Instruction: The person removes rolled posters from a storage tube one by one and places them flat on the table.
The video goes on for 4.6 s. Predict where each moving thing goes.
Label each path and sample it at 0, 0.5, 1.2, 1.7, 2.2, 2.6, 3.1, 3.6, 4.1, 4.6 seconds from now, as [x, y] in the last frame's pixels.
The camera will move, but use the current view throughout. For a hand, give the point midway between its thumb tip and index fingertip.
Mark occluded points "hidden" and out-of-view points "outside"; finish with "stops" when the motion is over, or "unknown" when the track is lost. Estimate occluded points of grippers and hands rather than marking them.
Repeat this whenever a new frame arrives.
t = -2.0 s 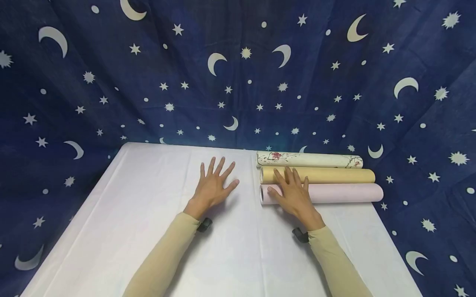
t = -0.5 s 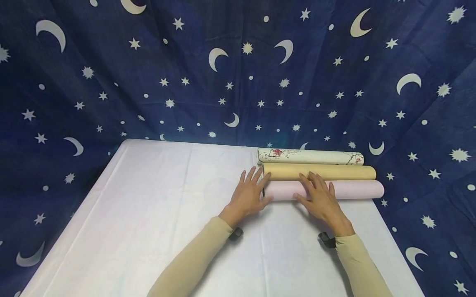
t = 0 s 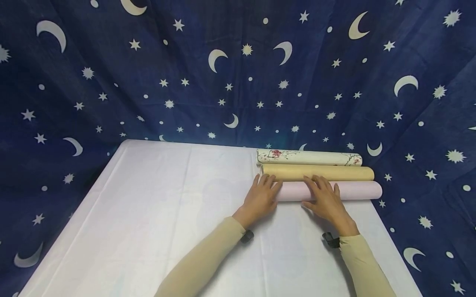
pink storage tube: [322, 191] [322, 191] [311, 196] [292, 198] [288, 198] [288, 197] [288, 196] stops
left hand: [281, 192] [280, 192] [264, 196] [245, 198] [241, 195] [223, 189] [223, 195] [224, 191] [228, 189] [229, 190]
right hand: [306, 191] [314, 192] [297, 197] [280, 199] [275, 198] [268, 196] [248, 193] [242, 193] [238, 191] [238, 191]

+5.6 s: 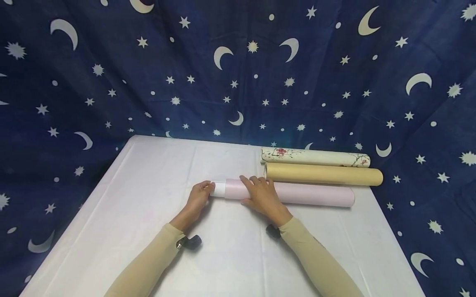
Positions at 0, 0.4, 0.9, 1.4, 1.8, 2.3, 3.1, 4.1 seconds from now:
pink storage tube: [290, 193] [290, 194] [292, 193] [297, 194] [301, 195] [307, 195] [315, 196] [320, 195]
left hand: [216, 185] [216, 185] [211, 183] [207, 182] [202, 181] [197, 179] [187, 178] [171, 174]
right hand: [242, 190] [242, 191] [243, 190] [248, 191] [252, 191] [257, 190] [266, 191] [273, 189]

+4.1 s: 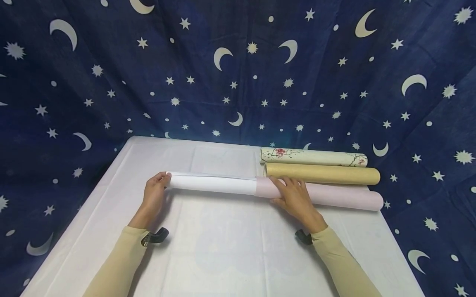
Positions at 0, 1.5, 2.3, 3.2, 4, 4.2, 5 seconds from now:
pink storage tube: [320, 194] [328, 193] stops
glossy poster with two photos: [213, 183] [202, 172] [219, 175] [238, 187] [242, 183] [243, 178] [245, 162]
left hand: [171, 175] [155, 172] [170, 167] [202, 156] [201, 150] [199, 147] [226, 162]
right hand: [273, 189] [283, 190] [299, 169] [256, 186] [267, 180] [269, 177] [269, 167]

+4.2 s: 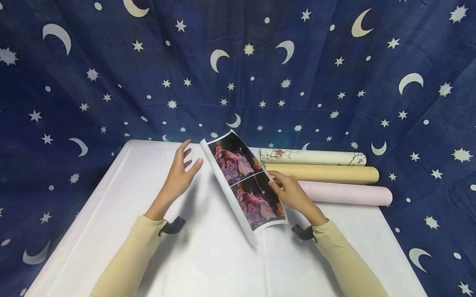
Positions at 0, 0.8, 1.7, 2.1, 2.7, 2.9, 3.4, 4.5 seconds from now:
glossy poster with two photos: [242, 180] [243, 163] [243, 168] [244, 169] [243, 166] [241, 166] [234, 168] [203, 169]
left hand: [197, 149] [224, 165] [214, 166] [212, 168] [210, 169] [209, 169] [203, 170] [171, 170]
right hand: [268, 178] [268, 168] [271, 172] [274, 175] [278, 174] [276, 174] [265, 175] [234, 175]

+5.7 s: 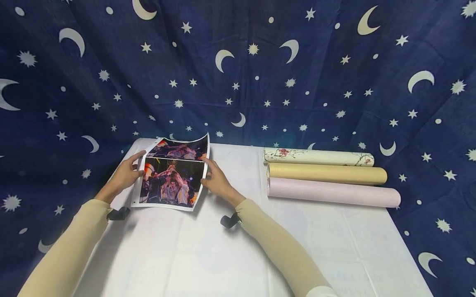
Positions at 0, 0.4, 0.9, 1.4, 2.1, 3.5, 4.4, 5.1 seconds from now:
glossy poster with two photos: [174, 163] [170, 162] [169, 164] [162, 169] stops
left hand: [143, 162] [140, 161] [137, 164] [135, 162] [150, 153] [224, 158] [247, 162] [260, 162]
right hand: [202, 169] [198, 168] [195, 169] [198, 167] [216, 167] [285, 165] [314, 162] [312, 160]

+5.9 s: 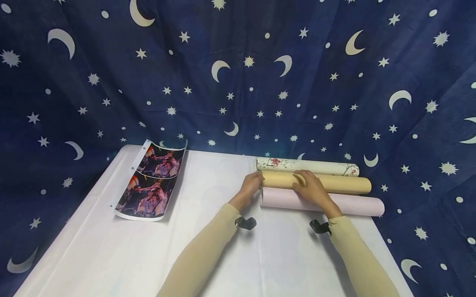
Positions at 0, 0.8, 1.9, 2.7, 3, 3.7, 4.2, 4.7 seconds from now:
yellow storage tube: [316, 182] [321, 177] [321, 187] [311, 213] [304, 215] [295, 207] stops
left hand: [265, 175] [283, 168] [260, 180] [247, 202] [241, 205] [236, 198] stops
right hand: [296, 177] [309, 176] [296, 186] [283, 210] [277, 214] [270, 206] [269, 202] [256, 202]

